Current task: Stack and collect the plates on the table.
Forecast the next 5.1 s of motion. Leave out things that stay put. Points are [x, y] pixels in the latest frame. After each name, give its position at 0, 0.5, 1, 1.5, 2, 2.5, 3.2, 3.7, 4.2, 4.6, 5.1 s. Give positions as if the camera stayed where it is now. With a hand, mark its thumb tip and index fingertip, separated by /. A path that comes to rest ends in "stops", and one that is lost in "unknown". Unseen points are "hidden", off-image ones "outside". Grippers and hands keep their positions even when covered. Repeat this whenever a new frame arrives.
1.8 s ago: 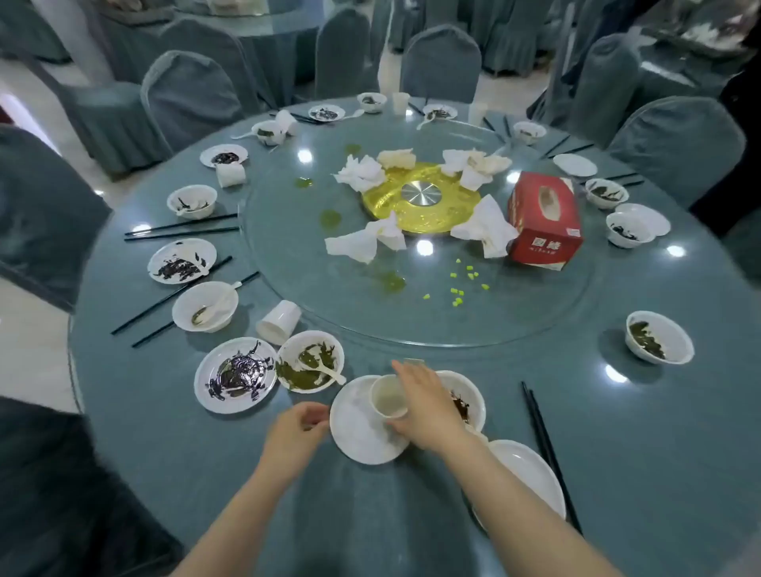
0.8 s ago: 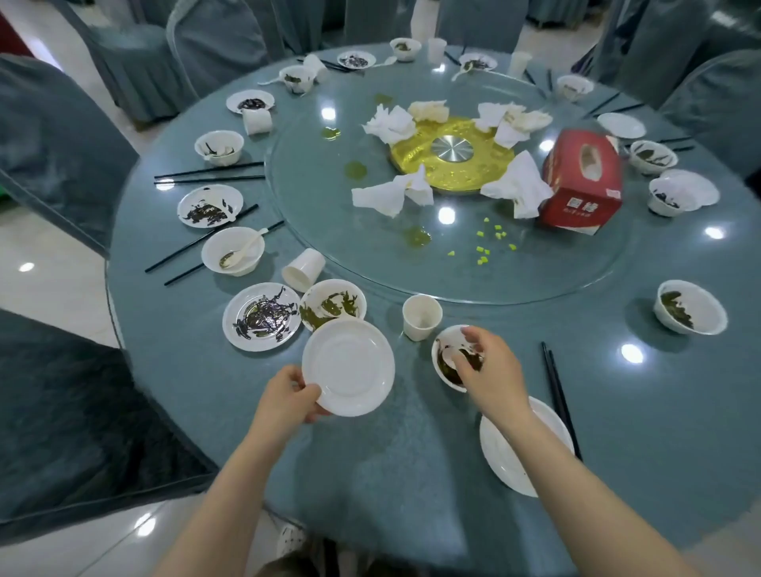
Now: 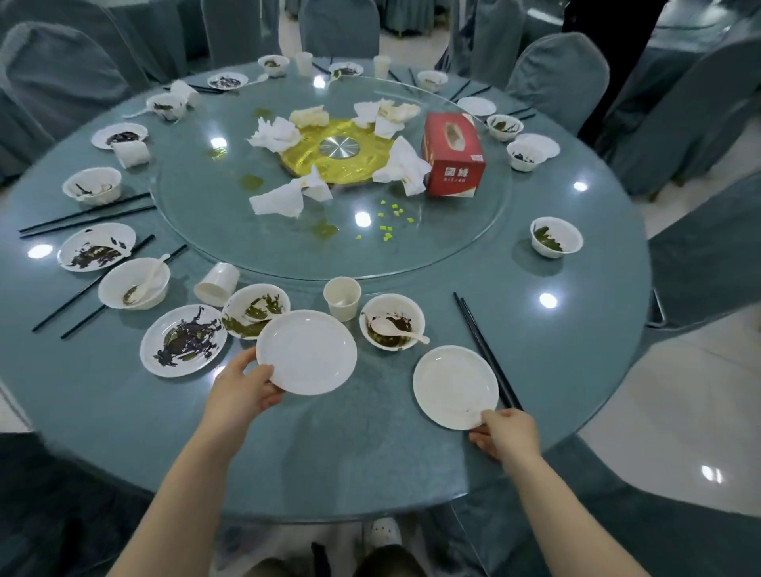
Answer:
clean white plate: [306, 352] [216, 402] [96, 431] [9, 393] outside hidden hidden hidden hidden hidden hidden
clean white plate: [455, 387] [298, 410] [57, 436] outside outside outside hidden hidden hidden hidden hidden
white plate with dark sauce: [184, 340] [184, 340] [184, 340] [183, 341] [123, 351] outside outside outside outside outside outside
white soup spoon: [118, 245] [118, 245] [118, 245] [118, 245] [118, 245] [118, 245] [118, 245] [118, 245] [118, 245] [108, 241] [71, 235]
left hand: [268, 373]/[270, 349] [183, 413]/[186, 386] [56, 437]/[62, 417] outside outside outside outside outside outside outside outside
right hand: [484, 419]/[485, 422] [361, 419]/[358, 420] [181, 419]/[193, 400] [197, 360]/[202, 370] [138, 373]/[142, 377] outside outside outside outside [73, 254]/[91, 245] [49, 238]/[55, 240]

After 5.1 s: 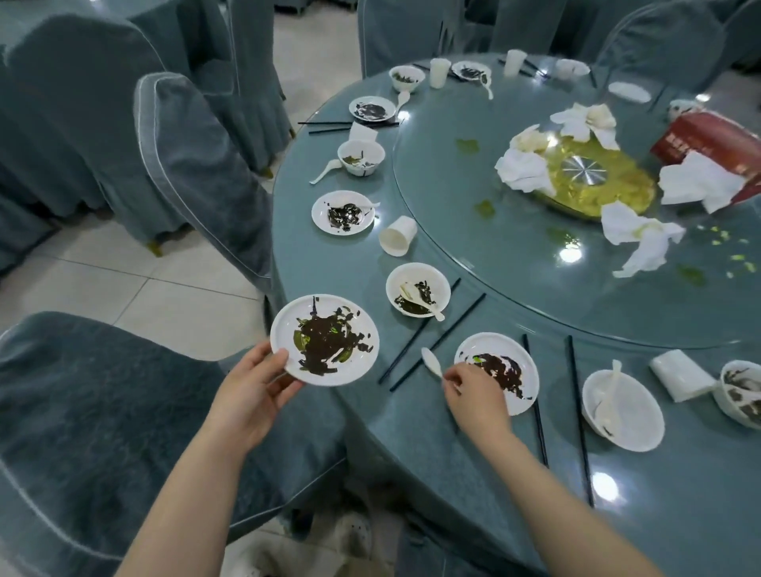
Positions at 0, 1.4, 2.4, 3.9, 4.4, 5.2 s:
white plate with dark sauce: [325, 339] [144, 417] hidden hidden hidden hidden
white plate with sauce and green bits: [498, 372] [237, 372] [8, 217] [240, 90] [267, 103] [282, 116]
white soup spoon: [369, 208] [369, 208] [369, 208] [369, 208] [344, 208] [354, 256]
left hand: [288, 350]/[294, 335] [116, 410]/[133, 378] outside [213, 76]/[220, 73] [244, 89]/[249, 85] [260, 102]/[264, 99]
right hand: [446, 382]/[445, 381] [261, 424]/[269, 425] [44, 235]/[54, 219] [300, 197]/[305, 192] [339, 206]/[347, 203] [339, 229]/[345, 238]

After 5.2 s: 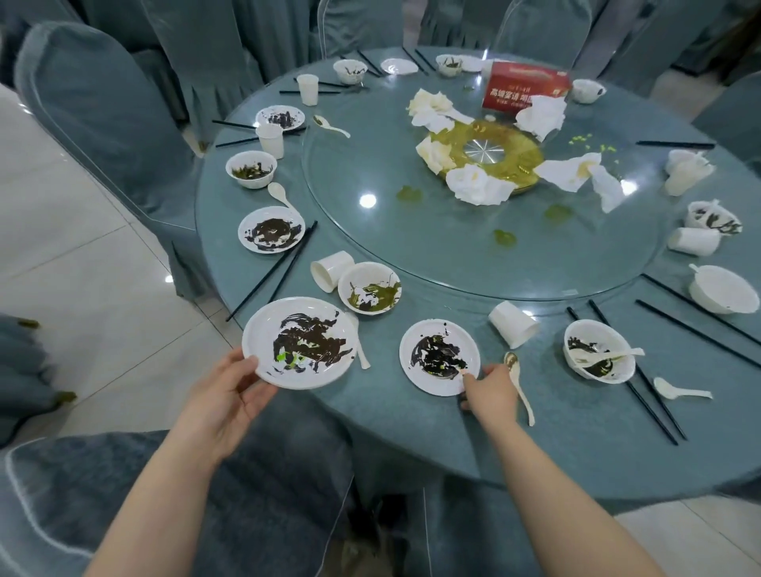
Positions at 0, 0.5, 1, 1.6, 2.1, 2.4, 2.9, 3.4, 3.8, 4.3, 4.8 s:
white plate with sauce and green bits: [301, 341] [243, 348] outside hidden hidden hidden hidden hidden hidden hidden hidden
white plate with black sauce: [439, 357] [404, 367] [101, 380] outside [22, 216] [106, 191] [154, 132] [145, 113] [179, 127] [167, 93] hidden
white plate with brown sauce: [271, 230] [271, 230] [271, 230] [271, 230] [271, 230] [271, 230] [271, 230] [271, 228] [258, 177] [195, 114] [190, 81]
left hand: [258, 357]/[264, 348] [196, 372]/[202, 360] outside outside outside [69, 195]/[81, 184] [129, 131]/[132, 121] [118, 111]/[122, 103] [150, 123]/[164, 118] [156, 94]/[173, 95] [155, 63]/[171, 63]
right hand: [468, 377]/[478, 377] [438, 387]/[442, 389] [147, 389]/[156, 384] outside [118, 242]/[117, 238] [187, 250]/[187, 247] [211, 244]/[223, 246] [255, 247]/[253, 248] [250, 196]/[251, 195] [209, 118]/[207, 111] [206, 88]/[211, 91]

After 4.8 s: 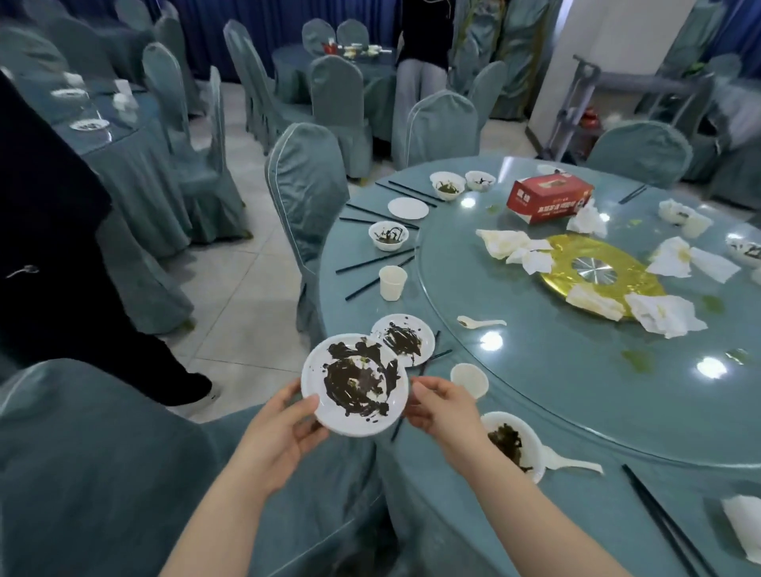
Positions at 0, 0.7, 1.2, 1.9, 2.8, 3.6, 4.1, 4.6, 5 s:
white plate with brown sauce: [354, 384] [272, 344] [271, 341] [109, 396] hidden hidden hidden hidden hidden
white plate with brown streaks: [403, 340] [401, 336] [390, 337] [173, 348] outside [6, 217] [154, 160] [263, 126] [314, 123]
left hand: [322, 400]/[320, 376] [246, 356]/[244, 345] [244, 357]/[242, 343] [81, 407]/[82, 383] outside outside [127, 154]/[138, 150] [244, 119]/[254, 117] [298, 115]/[307, 116]
right hand: [410, 387]/[409, 385] [404, 357]/[404, 365] [410, 356]/[406, 356] [215, 337]/[214, 334] outside [39, 214]/[41, 217] [210, 176]/[207, 174] [301, 168]/[301, 167] [346, 186]/[352, 186]

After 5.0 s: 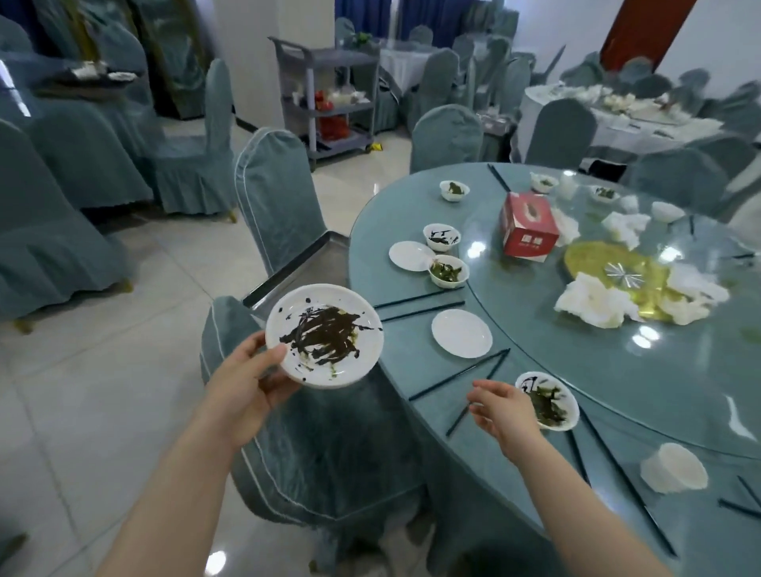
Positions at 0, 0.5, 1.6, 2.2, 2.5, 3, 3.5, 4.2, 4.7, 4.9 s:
white plate with brown streaks: [325, 335] [334, 302] [113, 325] hidden hidden hidden hidden hidden hidden hidden
clean white plate: [461, 333] [462, 333] [217, 308] [66, 272] [109, 217] [204, 161] [282, 164] [321, 168] [315, 160] [308, 155]
clean white plate: [413, 256] [413, 256] [413, 256] [413, 256] [413, 256] [413, 256] [413, 256] [392, 244] [338, 163] [322, 159]
left hand: [286, 348]/[289, 332] [306, 313]/[307, 300] [88, 339]/[93, 321] [3, 276]/[12, 263] [65, 219]/[67, 207] [175, 156]/[180, 148] [259, 155]/[268, 156] [303, 160]/[308, 156] [307, 153]/[313, 153] [306, 147]/[314, 150]
right hand: [471, 396]/[472, 386] [469, 345]/[480, 356] [253, 327]/[249, 317] [105, 273]/[114, 255] [137, 220]/[134, 207] [245, 179]/[244, 177] [348, 244]/[349, 246] [386, 251]/[386, 256] [337, 175]/[340, 173] [330, 169]/[330, 167]

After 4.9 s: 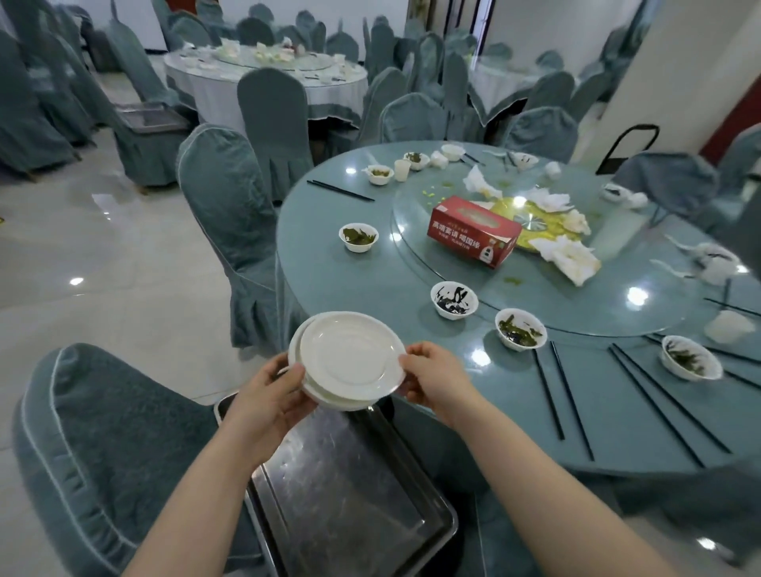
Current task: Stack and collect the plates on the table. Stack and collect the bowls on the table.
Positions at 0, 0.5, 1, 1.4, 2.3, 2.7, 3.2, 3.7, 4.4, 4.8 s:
clean white plate: [352, 356] [364, 355] [402, 335] [394, 322] stops
white bowl with black sauce: [454, 300] [454, 300] [454, 300] [454, 300] [419, 329] [411, 331] [331, 315] outside outside outside
white bowl with green sauce: [521, 330] [521, 330] [521, 330] [521, 330] [521, 330] [521, 329] [424, 307] [72, 400] outside outside
left hand: [305, 365]/[309, 353] [321, 351]/[336, 340] [333, 328]/[340, 321] [338, 329]/[343, 323] [421, 310]/[413, 310] [412, 318]/[405, 318] [318, 316]/[326, 316] outside outside outside
right hand: [399, 360]/[400, 358] [397, 371]/[391, 369] [426, 345]/[427, 344] [451, 316]/[452, 326] [460, 321]/[459, 335] [518, 343]/[508, 351] [444, 319]/[442, 339] [124, 410]/[126, 452] outside outside

